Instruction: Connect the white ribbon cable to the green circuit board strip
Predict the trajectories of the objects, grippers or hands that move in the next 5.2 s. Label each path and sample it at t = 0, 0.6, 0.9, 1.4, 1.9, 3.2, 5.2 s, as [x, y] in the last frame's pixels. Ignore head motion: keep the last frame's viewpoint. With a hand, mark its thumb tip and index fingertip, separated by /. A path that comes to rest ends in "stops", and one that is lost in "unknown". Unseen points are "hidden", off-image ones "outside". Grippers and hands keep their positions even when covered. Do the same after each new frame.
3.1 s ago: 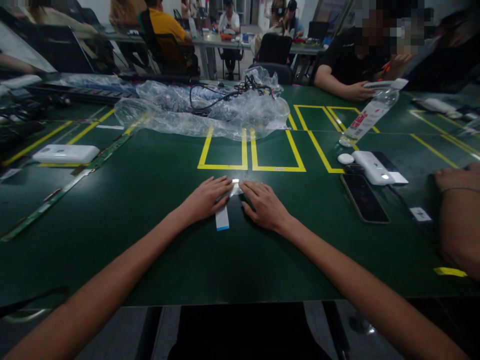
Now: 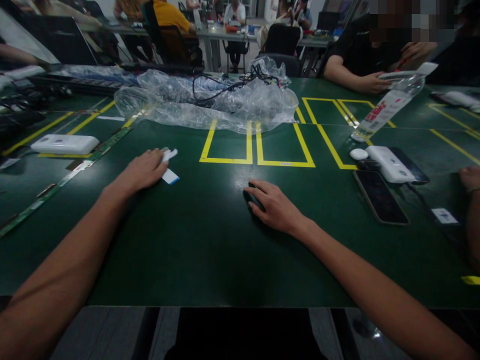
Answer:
white ribbon cable with blue end: [168, 170] [226, 209] [227, 209] [227, 210] [226, 219] [155, 164] hidden
long green circuit board strip: [73, 173] [73, 173] [71, 171] [174, 159] [217, 179] [113, 167] [98, 168]
left hand: [173, 161]/[167, 154] [206, 174]/[208, 160] [132, 149]/[107, 153] [202, 174]/[200, 159] [239, 209]/[243, 185] [158, 156]/[154, 159] unknown
right hand: [251, 203]/[244, 189] [245, 211]/[240, 189] [245, 212]/[241, 189] [245, 211]/[241, 189] [244, 213]/[240, 188] [248, 208]/[242, 188] [248, 209]/[243, 189]

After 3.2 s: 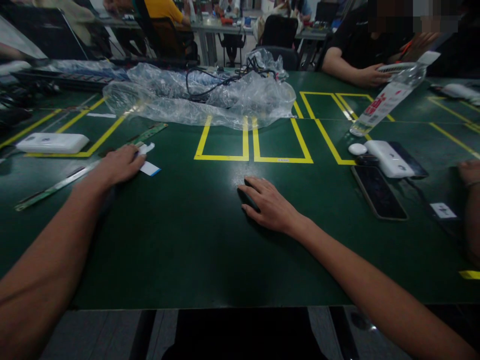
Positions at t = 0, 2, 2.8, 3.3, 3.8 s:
white ribbon cable with blue end: [147, 162] hidden [224, 210] [225, 208] hidden
long green circuit board strip: [96, 165] [77, 166] [77, 166] [75, 167] [121, 160]

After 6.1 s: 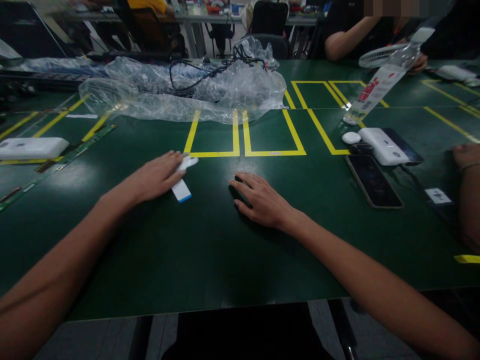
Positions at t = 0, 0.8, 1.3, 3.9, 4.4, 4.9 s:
white ribbon cable with blue end: [180, 183] [217, 210] [218, 210] [194, 192] [213, 211] [212, 206]
long green circuit board strip: [55, 168] [49, 170] [103, 163] [62, 168] [62, 168] [55, 170]
left hand: [184, 171]/[183, 156] [114, 151]/[100, 149] [158, 158]/[146, 149] [200, 179]/[204, 161] [218, 198]/[228, 179] [113, 153]/[110, 148]

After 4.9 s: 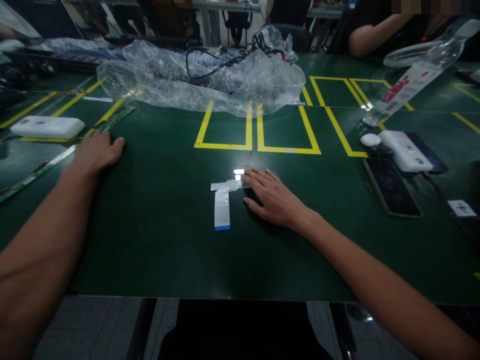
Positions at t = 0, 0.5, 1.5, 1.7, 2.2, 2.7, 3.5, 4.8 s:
white ribbon cable with blue end: [223, 198] [222, 199] [220, 206] [221, 203] [224, 204] [224, 207] [225, 212] hidden
long green circuit board strip: [73, 149] [114, 148] [216, 161] [216, 161] [207, 167] [205, 168] [201, 168] [57, 153]
left hand: [128, 137]/[124, 132] [166, 146]/[157, 142] [233, 191]/[240, 172] [231, 186]/[236, 169] [227, 192]/[237, 174] [231, 195]/[240, 174] [236, 199]/[239, 175] unknown

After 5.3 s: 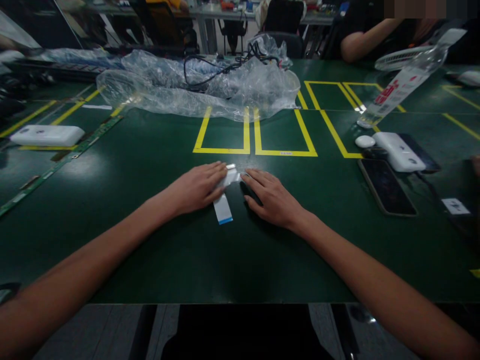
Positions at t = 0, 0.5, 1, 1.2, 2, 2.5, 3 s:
white ribbon cable with blue end: [223, 197] [233, 206] [231, 208] [230, 206] [228, 215] [182, 169] [122, 154]
long green circuit board strip: [65, 161] [65, 161] [75, 160] [131, 155] [210, 172] [150, 154] [78, 156]
left hand: [223, 187]/[227, 170] [162, 145]/[147, 144] [137, 143]/[127, 153] [181, 153]/[167, 145] [239, 203]/[240, 177] [187, 157]/[183, 150] [124, 143]/[112, 145]
right hand: [246, 198]/[240, 177] [244, 202]/[240, 182] [245, 202]/[239, 181] [244, 202]/[239, 180] [239, 205]/[237, 179] [244, 203]/[239, 178] [244, 204]/[239, 183]

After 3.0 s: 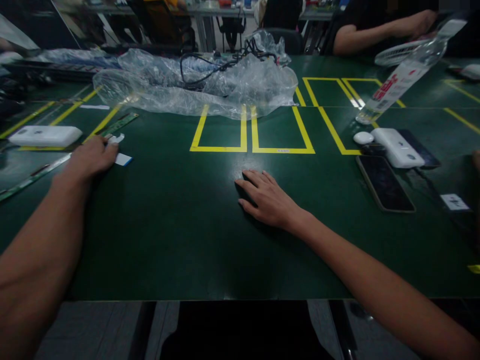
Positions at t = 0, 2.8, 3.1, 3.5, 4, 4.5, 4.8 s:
white ribbon cable with blue end: [119, 153] [131, 151] [212, 188] [218, 194] stops
long green circuit board strip: [73, 155] [66, 153] [66, 153] [66, 153] [71, 152] [92, 153] [183, 158]
left hand: [120, 142]/[109, 144] [138, 143]/[127, 142] [217, 178]/[217, 160] [172, 148]/[164, 135] [126, 139]/[108, 138] [146, 143]/[137, 138] [219, 179]/[220, 161]

